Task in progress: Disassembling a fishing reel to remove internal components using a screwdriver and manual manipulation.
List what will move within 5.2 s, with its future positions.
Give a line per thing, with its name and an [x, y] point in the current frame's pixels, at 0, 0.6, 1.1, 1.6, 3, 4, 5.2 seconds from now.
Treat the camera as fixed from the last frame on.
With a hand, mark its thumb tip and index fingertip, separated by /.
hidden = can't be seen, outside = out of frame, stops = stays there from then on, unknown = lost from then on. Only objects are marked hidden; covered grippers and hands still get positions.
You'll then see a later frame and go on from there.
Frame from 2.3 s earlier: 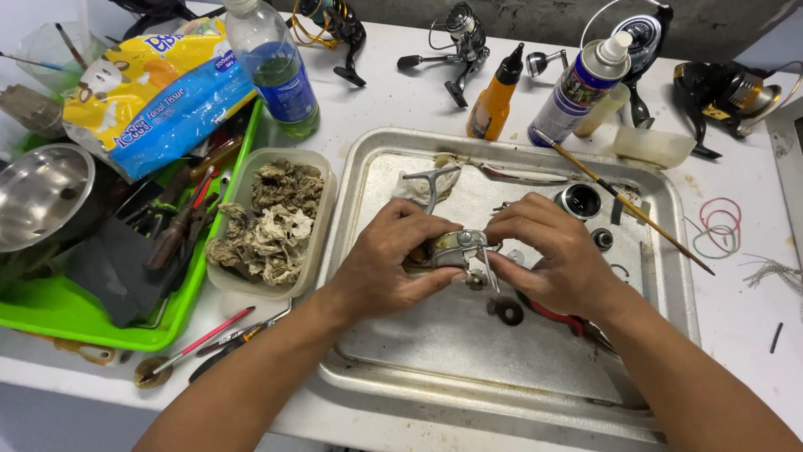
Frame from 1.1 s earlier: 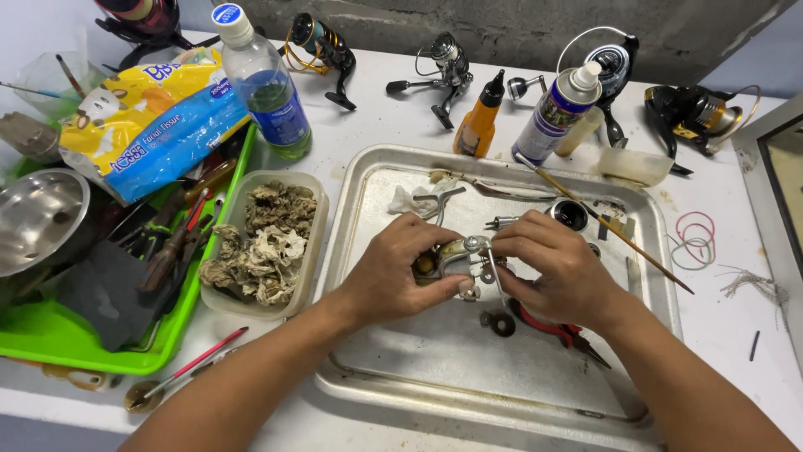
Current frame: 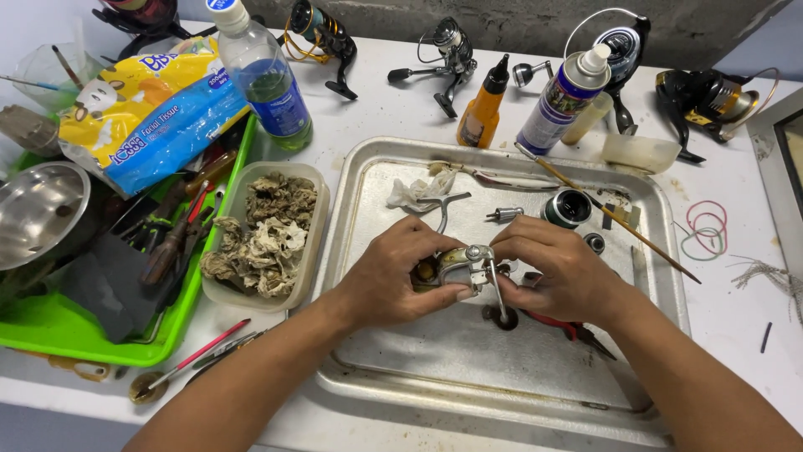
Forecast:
silver and gold spinning reel body: [457, 266] [458, 270] [454, 271] [458, 280] [463, 277] [458, 283] [452, 262]
left hand: [465, 293]/[461, 248] [465, 297]/[464, 254] [461, 299]/[462, 254] [463, 309]/[467, 265] [469, 304]/[470, 260] [464, 306]/[476, 264] [464, 287]/[462, 240]
right hand: [485, 270]/[483, 262] [486, 278]/[489, 270] [483, 293]/[488, 284] [479, 305]/[484, 295] [493, 291]/[495, 280] [506, 301]/[478, 297] [486, 273]/[481, 254]

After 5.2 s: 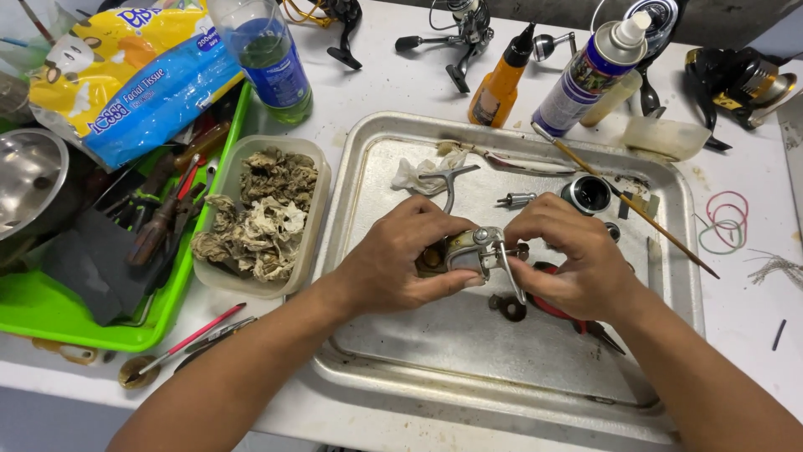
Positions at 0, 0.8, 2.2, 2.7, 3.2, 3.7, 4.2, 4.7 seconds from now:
silver and gold spinning reel body: [463, 251] [463, 252] [474, 276] [473, 277] [474, 274] [464, 260] [461, 267] [426, 199]
left hand: [475, 278]/[475, 228] [476, 277]/[475, 230] [480, 306]/[490, 258] [479, 301]/[490, 257] [482, 299]/[490, 253] [474, 289]/[478, 238] [467, 297]/[475, 246] [438, 220]/[426, 185]
right hand: [499, 263]/[494, 244] [502, 259]/[496, 247] [501, 298]/[511, 290] [505, 296]/[511, 290] [504, 289]/[504, 278] [507, 286]/[501, 259] [523, 291]/[514, 289] [538, 205]/[528, 195]

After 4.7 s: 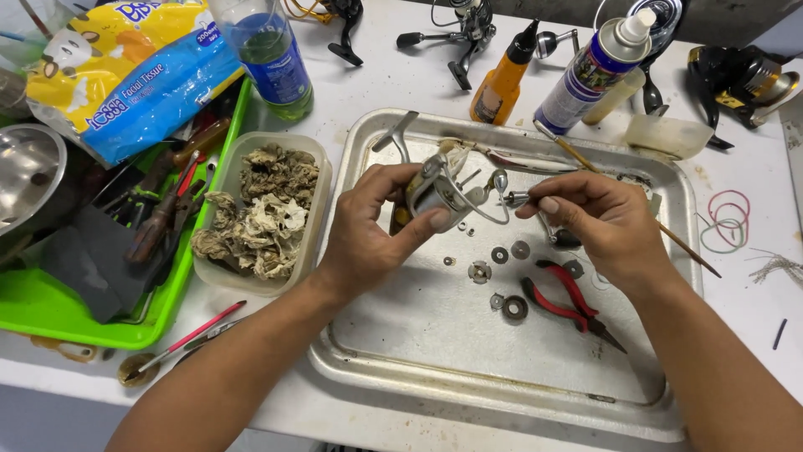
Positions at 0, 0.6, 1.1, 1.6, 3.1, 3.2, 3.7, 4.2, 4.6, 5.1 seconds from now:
silver and gold spinning reel body: [429, 197] [428, 192] [429, 190] [456, 229] [460, 247] [461, 247] [425, 192] [418, 189] [440, 207] [469, 229]
tiny metal bushing: hidden hidden hidden hidden hidden hidden [509, 204] [481, 234] [461, 256] hidden
left hand: [441, 218]/[430, 183] [441, 211]/[424, 170] [440, 210]/[423, 168] [470, 253]/[470, 200] [475, 270]/[474, 227] [476, 269]/[475, 225] [440, 213]/[421, 168] [435, 204]/[413, 161] [443, 220]/[433, 185] [457, 240]/[442, 201]
right hand: [542, 203]/[532, 193] [466, 262]/[457, 259] [476, 245]/[468, 237] [550, 225]/[532, 196] [505, 248]/[501, 235] [507, 244]/[502, 235] [519, 216]/[516, 202] [476, 257]/[472, 242] [537, 203]/[529, 191] [510, 230]/[512, 190]

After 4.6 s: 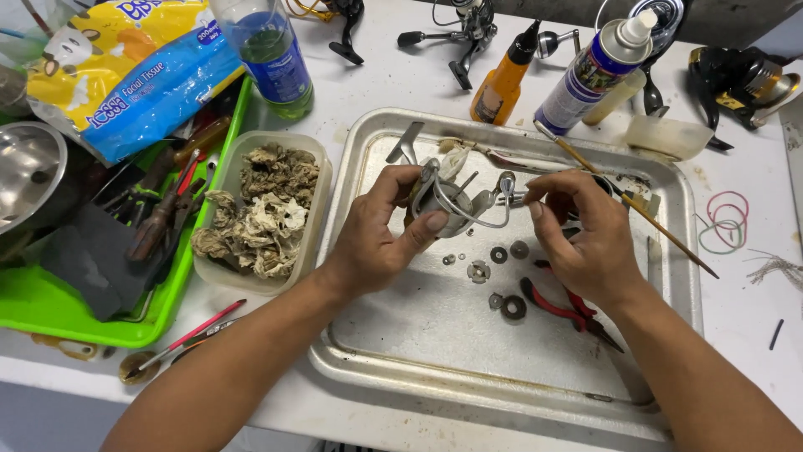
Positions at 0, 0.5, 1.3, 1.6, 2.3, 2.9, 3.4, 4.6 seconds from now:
silver and gold spinning reel body: [439, 207] [468, 229] [476, 236] [479, 243] [485, 256] [485, 248] [481, 239] [480, 243]
left hand: [442, 220]/[433, 185] [457, 240]/[442, 201] [471, 262]/[446, 238] [481, 268]/[453, 247] [483, 280]/[464, 262] [479, 271]/[462, 237] [456, 244]/[456, 183] [474, 280]/[450, 158]
right hand: [536, 204]/[529, 191] [510, 230]/[511, 191] [488, 266]/[495, 201] [491, 264]/[496, 202] [484, 273]/[492, 204] [477, 283]/[488, 208] [477, 271]/[507, 249] [478, 275]/[506, 270]

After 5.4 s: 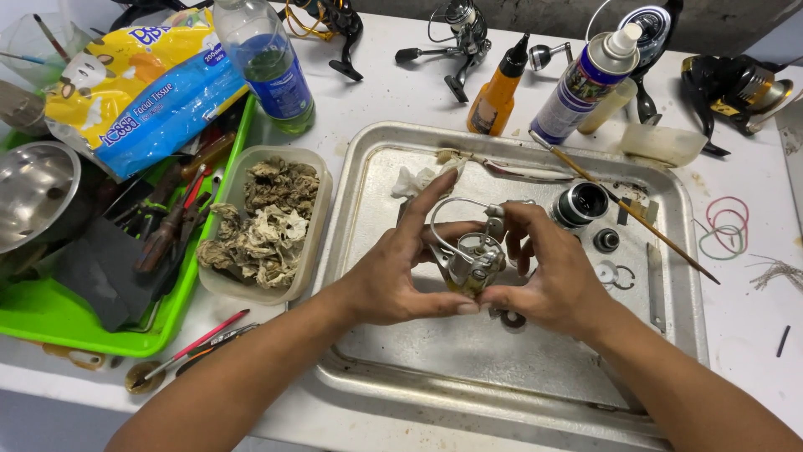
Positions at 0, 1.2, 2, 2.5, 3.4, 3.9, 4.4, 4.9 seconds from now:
silver and gold spinning reel body: [473, 260] [460, 244] [459, 234] [481, 251] [457, 244] [446, 240] [441, 238] [418, 231]
left hand: [460, 282]/[432, 162] [432, 227]/[432, 164] [433, 221]/[431, 195] [478, 305]/[470, 192] [467, 286]/[440, 174] [459, 281]/[471, 213] [457, 277]/[449, 200] [442, 258]/[424, 193]
right hand: [477, 300]/[501, 216] [488, 267]/[499, 239] [490, 261]/[497, 225] [471, 291]/[495, 214] [477, 279]/[480, 249] [527, 226]/[514, 244] [552, 206]/[530, 236] [535, 210]/[545, 175]

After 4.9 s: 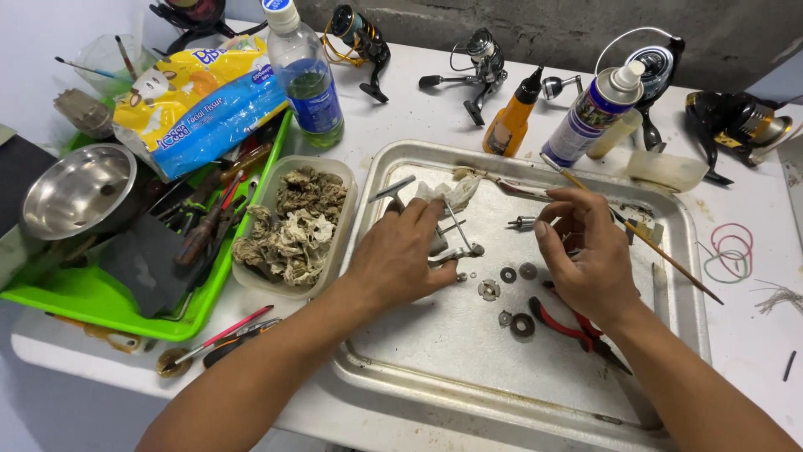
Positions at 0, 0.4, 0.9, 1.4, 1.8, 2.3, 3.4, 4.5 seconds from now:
silver and gold spinning reel body: [434, 239] [434, 235] [437, 240] [418, 234] [418, 234] [418, 234] hidden [425, 211]
yellow-handled screwdriver: [110, 336] [110, 336] [110, 336] [110, 336] [107, 334] [116, 340] [555, 236] [556, 244]
left hand: [456, 265]/[442, 204] [437, 270]/[435, 212] [435, 276]/[443, 218] [320, 239]/[293, 243] [133, 353]/[112, 354] [142, 354]/[116, 340] [536, 274]/[545, 202] [401, 193]/[401, 208]
right hand: [544, 223]/[554, 191] [525, 227]/[524, 222] [540, 216]/[545, 230] [566, 210]/[572, 206] [566, 231]/[568, 217] [558, 240]/[558, 223] [584, 271]/[548, 251] [555, 261]/[555, 242]

